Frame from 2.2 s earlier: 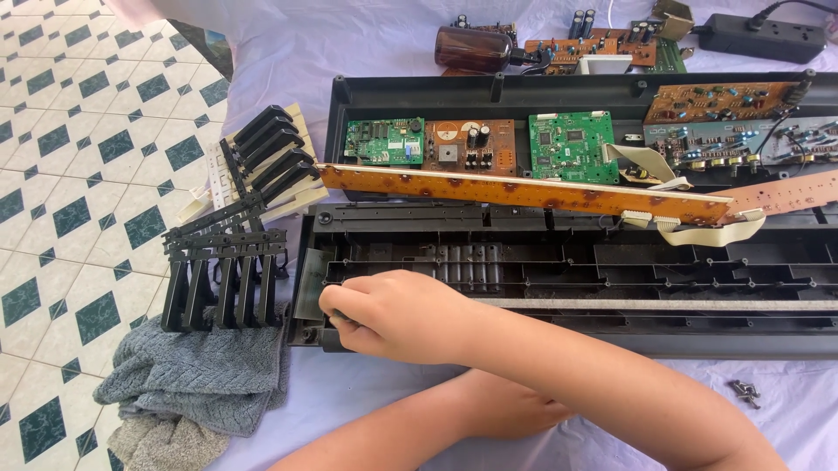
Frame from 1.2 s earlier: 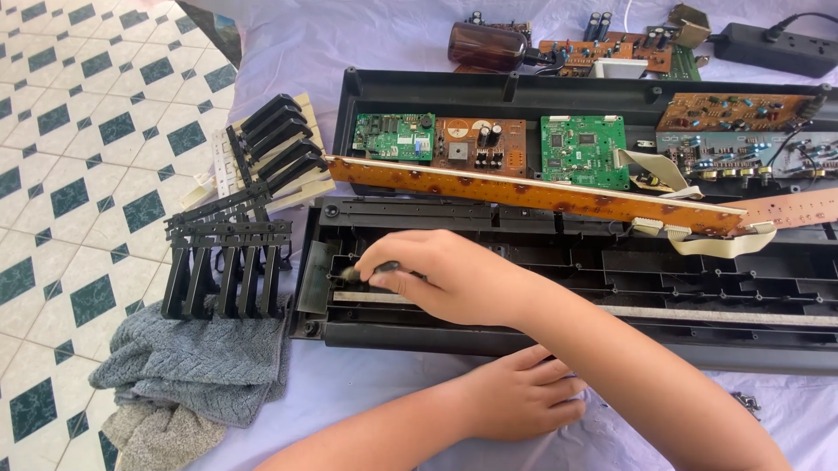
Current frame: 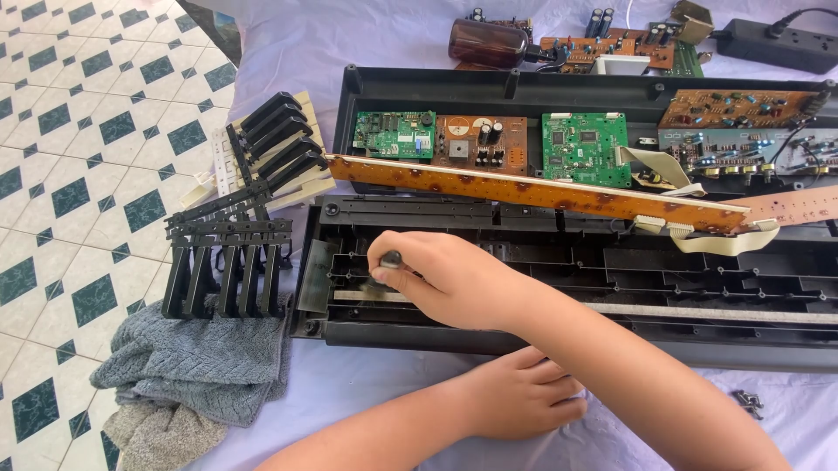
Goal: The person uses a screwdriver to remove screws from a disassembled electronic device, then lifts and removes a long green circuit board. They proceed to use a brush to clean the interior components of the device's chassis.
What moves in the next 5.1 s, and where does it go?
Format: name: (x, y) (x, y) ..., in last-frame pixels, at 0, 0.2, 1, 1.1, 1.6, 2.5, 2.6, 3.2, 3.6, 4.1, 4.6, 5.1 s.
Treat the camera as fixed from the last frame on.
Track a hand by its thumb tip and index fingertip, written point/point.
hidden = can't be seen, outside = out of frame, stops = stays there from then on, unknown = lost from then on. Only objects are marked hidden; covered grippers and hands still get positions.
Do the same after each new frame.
small paintbrush with dark handle: (384, 268) (397, 277) (448, 275) (486, 280) (488, 290) (382, 283) (367, 286) (407, 242) (475, 248) (466, 275) (476, 257) (502, 250)
right hand: (382, 274)/(374, 278) (391, 282)/(390, 287) (450, 287)/(450, 279) (487, 287)/(479, 280) (480, 298)/(485, 294) (401, 290)/(386, 301) (386, 284)/(366, 297) (398, 239)/(397, 249) (474, 252)/(465, 258) (498, 281)/(471, 294) (490, 253)/(484, 252) (497, 252)/(495, 242)

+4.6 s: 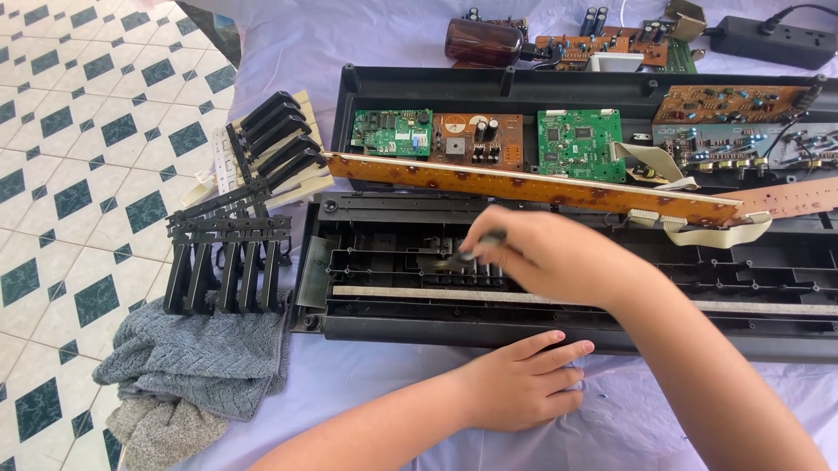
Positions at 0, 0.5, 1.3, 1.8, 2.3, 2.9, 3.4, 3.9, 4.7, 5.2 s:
small paintbrush with dark handle: (471, 251) (497, 244) (535, 243) (529, 256) (526, 253) (569, 262) (611, 255) (618, 329) (556, 264) (598, 254)
left hand: (569, 395)/(570, 397) (568, 394)/(569, 394) (572, 393)/(565, 389) (540, 359)/(543, 358) (540, 357)/(543, 356) (543, 358)/(546, 356) (539, 355)/(548, 347) (564, 352)/(548, 325) (556, 341)/(544, 298) (554, 340)/(544, 297)
right hand: (485, 247)/(479, 246) (492, 246)/(490, 237) (543, 240)/(540, 239) (536, 253)/(537, 249) (513, 256)/(518, 251) (570, 273)/(551, 267) (655, 229)/(651, 237) (664, 312)/(656, 311) (558, 279)/(533, 267) (596, 276)/(574, 260)

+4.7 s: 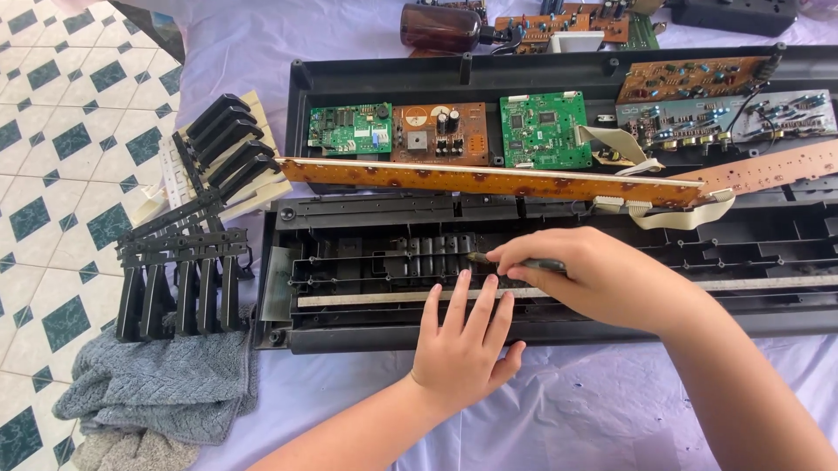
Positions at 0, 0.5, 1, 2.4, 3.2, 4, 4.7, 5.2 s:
small paintbrush with dark handle: (516, 262) (556, 250) (553, 284) (529, 223) (594, 261) (583, 253) (602, 245) (622, 247)
right hand: (519, 277)/(494, 266) (554, 273)/(533, 257) (563, 301)/(542, 292) (525, 208)/(522, 212) (607, 254)/(590, 264) (564, 247)/(568, 266) (590, 249)/(597, 255) (635, 213)/(622, 264)

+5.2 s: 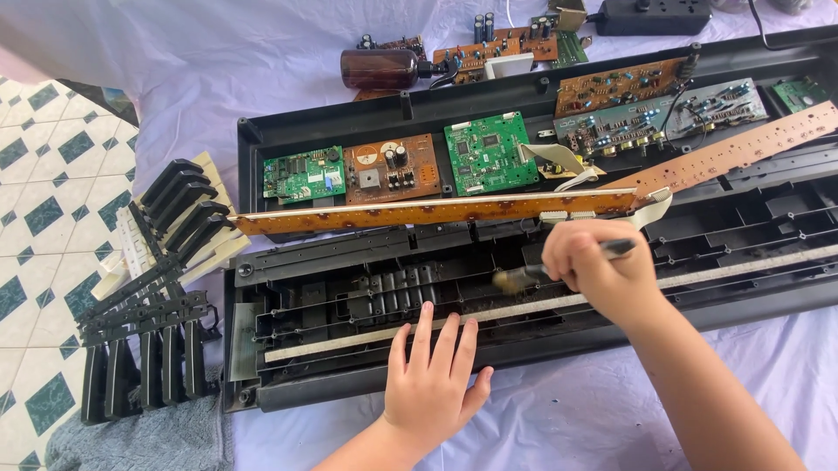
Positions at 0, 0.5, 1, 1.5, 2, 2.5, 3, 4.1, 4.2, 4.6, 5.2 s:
small paintbrush with dark handle: (560, 266) (561, 300) (547, 322) (546, 303) (560, 302) (618, 268) (570, 255) (558, 268) (551, 266) (574, 249) (535, 265)
right hand: (564, 232)/(564, 281) (523, 317)/(558, 319) (527, 347)/(545, 336) (513, 301)/(548, 309) (541, 311)/(566, 315) (581, 286)/(603, 292) (560, 233)/(559, 273) (547, 248)/(549, 279) (534, 249)/(545, 277) (570, 230)/(564, 265) (507, 262)/(524, 268)

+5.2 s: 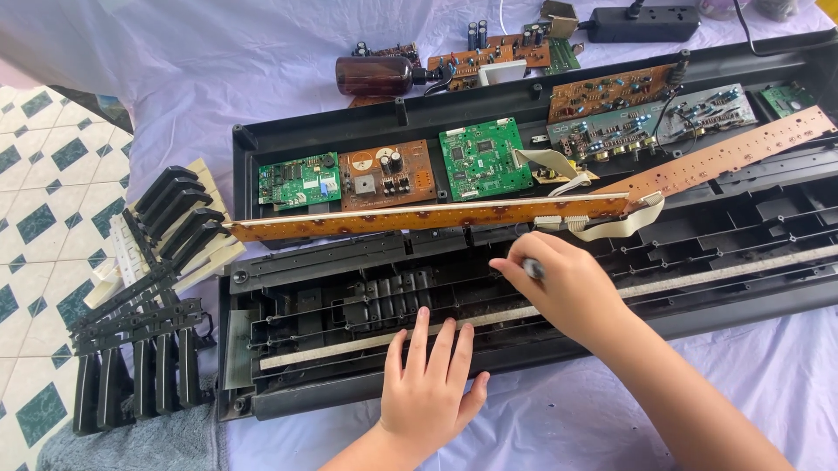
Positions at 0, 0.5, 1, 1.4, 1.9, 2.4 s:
small paintbrush with dark handle: (530, 267) (518, 249) (518, 226) (516, 232) (515, 229) (543, 224)
right hand: (502, 265)/(519, 270) (504, 251)/(516, 263) (514, 225)/(508, 238) (512, 221)/(507, 236) (510, 222)/(505, 234) (537, 207)/(536, 206)

